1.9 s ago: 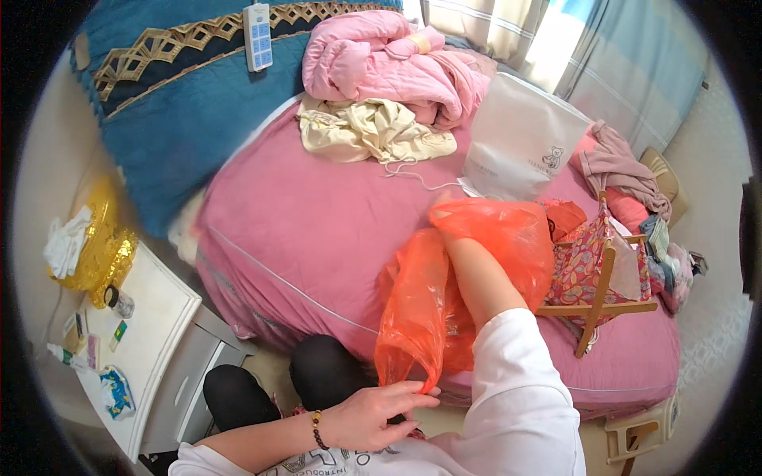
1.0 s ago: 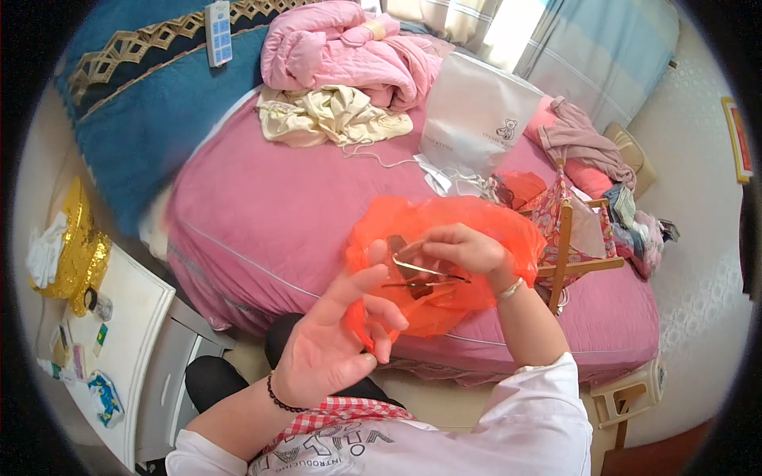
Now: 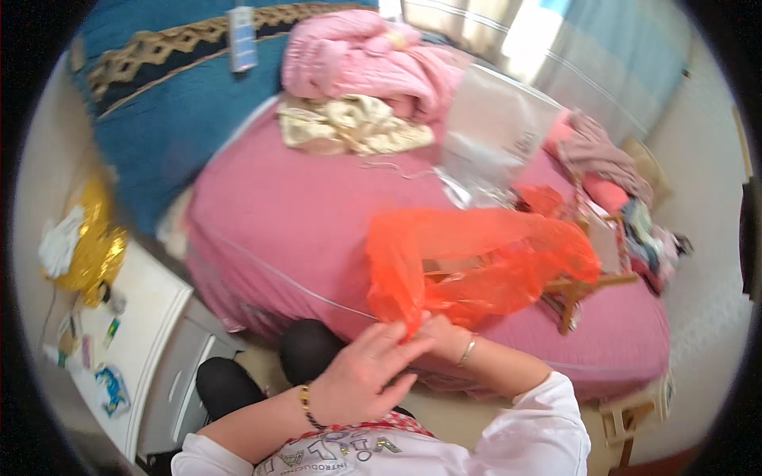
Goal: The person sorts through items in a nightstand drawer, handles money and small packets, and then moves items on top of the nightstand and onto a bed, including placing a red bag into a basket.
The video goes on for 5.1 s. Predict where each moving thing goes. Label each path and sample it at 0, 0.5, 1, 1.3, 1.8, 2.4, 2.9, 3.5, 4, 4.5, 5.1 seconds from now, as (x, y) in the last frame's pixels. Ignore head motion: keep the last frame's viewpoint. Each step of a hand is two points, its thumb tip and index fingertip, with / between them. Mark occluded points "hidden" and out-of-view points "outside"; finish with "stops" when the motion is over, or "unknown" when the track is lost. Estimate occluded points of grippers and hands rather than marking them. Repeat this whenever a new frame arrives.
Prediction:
red plastic bag: (467, 264) (488, 220) (503, 206) (503, 206) (503, 206) (503, 206) (503, 206) (503, 206) (503, 206) (503, 206) hidden
pink bedspread: (292, 220) (292, 220) (292, 220) (292, 220) (272, 217) (311, 210) (319, 208) (316, 280) (348, 265) (347, 274) (361, 216)
coral mattress pad: hidden hidden hidden hidden hidden (213, 196) (221, 186) (254, 181) (263, 186) (280, 203) (272, 190)
left hand: (406, 377)/(426, 342) (367, 375)/(375, 352) (294, 374)/(293, 358) (268, 364)/(265, 348) (188, 213)/(180, 211) (247, 226)/(244, 215) (199, 213)/(198, 215) (262, 228)/(267, 229) (280, 233)/(284, 237) (271, 301)/(275, 287) (243, 233)/(226, 218)
right hand: (403, 346)/(389, 338) (447, 253)/(438, 243) (444, 220)/(441, 213) (335, 264)/(330, 246) (345, 242)/(344, 234) (259, 225)/(267, 212) (248, 205)/(257, 193) (250, 174)/(272, 174) (271, 164)/(274, 144) (286, 183)/(298, 164) (308, 200)/(308, 195)

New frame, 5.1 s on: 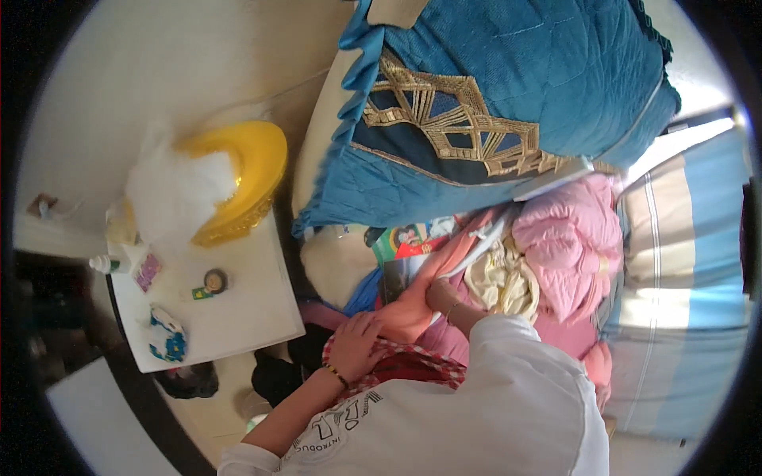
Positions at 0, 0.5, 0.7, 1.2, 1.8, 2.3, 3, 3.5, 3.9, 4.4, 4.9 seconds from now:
pink bedspread: (443, 339) (439, 334) (455, 339) (469, 337) (495, 350) stops
coral mattress pad: (423, 292) (437, 288) (454, 289) (460, 295) (454, 302) (476, 306) (500, 298) (482, 311) (480, 306) (502, 294) (517, 285)
light pink quilt: (569, 244) (569, 244) (569, 244) (569, 244) (569, 244) (569, 244) (569, 244) (569, 244) (567, 242) (583, 244) (586, 265)
left hand: (381, 347)/(381, 321) (418, 324)/(433, 300) (424, 336)/(438, 312) (427, 354)/(442, 332) (428, 354)/(446, 334) (434, 346)/(428, 312) (447, 354)/(438, 348) (440, 353)/(431, 347) (431, 355)/(423, 348) (439, 352)/(428, 344) (471, 334)/(479, 302)
right hand: (432, 296)/(435, 288) (435, 289)/(442, 288) (461, 294)/(463, 286) (486, 236)/(486, 232) (433, 252)/(430, 249) (435, 293)/(436, 289) (456, 329)/(456, 323) (494, 251)/(496, 251) (481, 228)/(483, 228) (605, 233)/(596, 239) (585, 230)/(583, 227)

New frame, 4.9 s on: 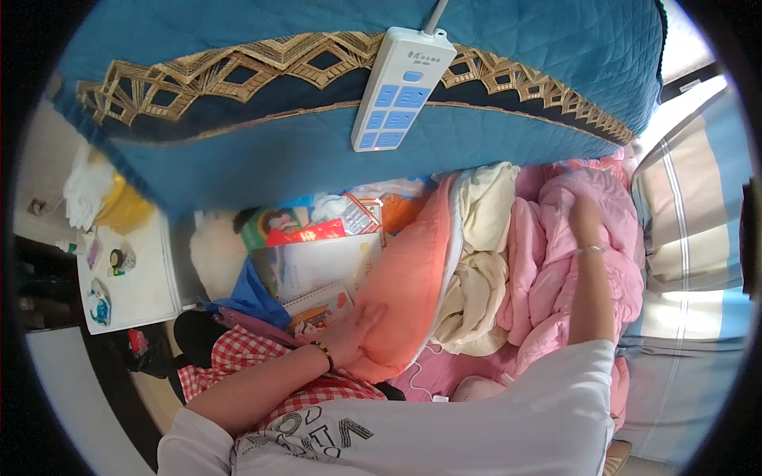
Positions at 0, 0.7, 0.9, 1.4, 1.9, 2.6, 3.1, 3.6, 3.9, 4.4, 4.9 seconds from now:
coral mattress pad: (407, 286) (447, 311) (416, 306) (439, 313) (404, 307) (419, 304) stops
cream garment: (479, 262) (541, 242) (514, 235) (504, 262) stops
white tissue: hidden (452, 184) (452, 184) (452, 184) (449, 186) (387, 231) (231, 325) (212, 340) (157, 291) (130, 153) (126, 158)
left hand: (371, 349)/(383, 308) (375, 379)/(397, 363) (353, 374)/(371, 354) (355, 385)/(371, 380) (363, 378)/(377, 370) (329, 331)/(323, 296) (233, 331)/(230, 312) (225, 332)/(230, 329) (162, 288)/(171, 282) (133, 161)/(125, 152) (153, 251)/(146, 239)
right hand: (571, 211)/(569, 207) (494, 250)/(498, 248) (455, 228)/(457, 227) (489, 261)/(491, 264) (453, 182)/(459, 173) (394, 247)/(391, 245) (248, 331)/(254, 320) (245, 358)/(232, 331) (272, 306)/(275, 301) (282, 306)/(284, 301) (326, 200)/(320, 208)

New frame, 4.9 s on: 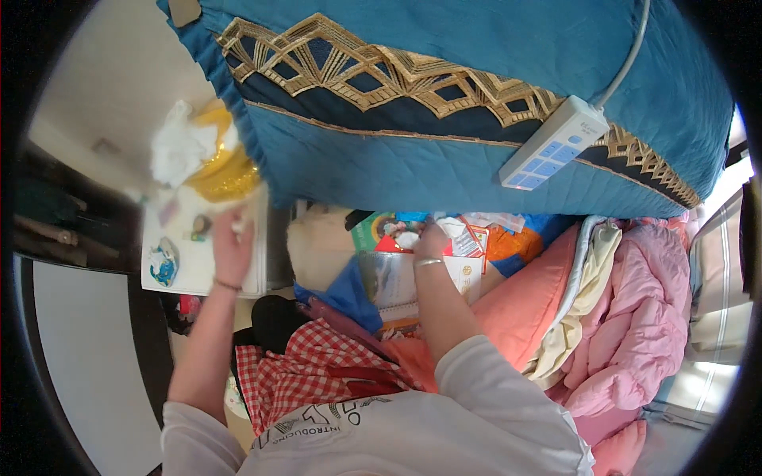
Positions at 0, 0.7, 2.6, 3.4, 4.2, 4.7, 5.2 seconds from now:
blue wet wipe packet: (412, 218) (343, 339) (296, 364) (292, 371) (286, 335) (233, 249) (231, 260)
left hand: (247, 224)/(241, 210) (343, 339)/(346, 327) (298, 370)/(300, 357) (258, 371)/(247, 361) (290, 340)/(291, 328) (241, 268)/(229, 257) (277, 309)/(264, 295)
right hand: (430, 213)/(423, 219) (361, 314)/(359, 313) (327, 355)/(323, 350) (318, 371)/(312, 363) (325, 344)/(325, 348) (354, 320)/(351, 327) (357, 276)/(361, 268)

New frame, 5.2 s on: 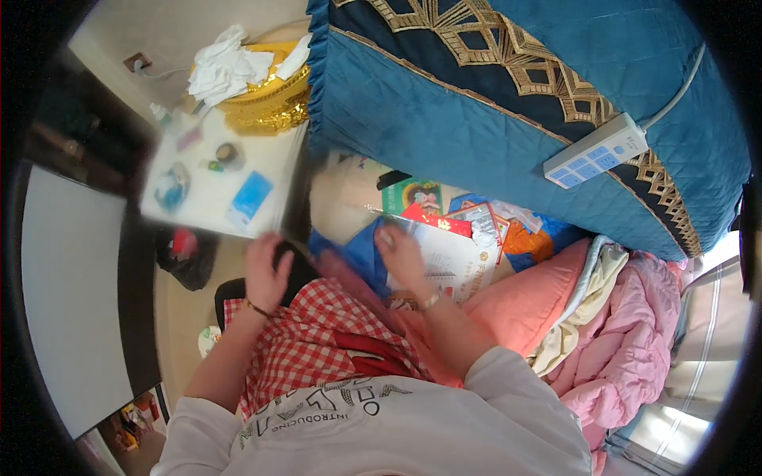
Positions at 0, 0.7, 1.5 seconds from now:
small photo card: (421, 196) (414, 218) (325, 295)
left hand: (289, 258)/(279, 239) (320, 287)/(322, 274) (311, 305)/(312, 291)
right hand: (379, 239)/(383, 232) (411, 217)/(406, 217) (341, 289)/(336, 286)

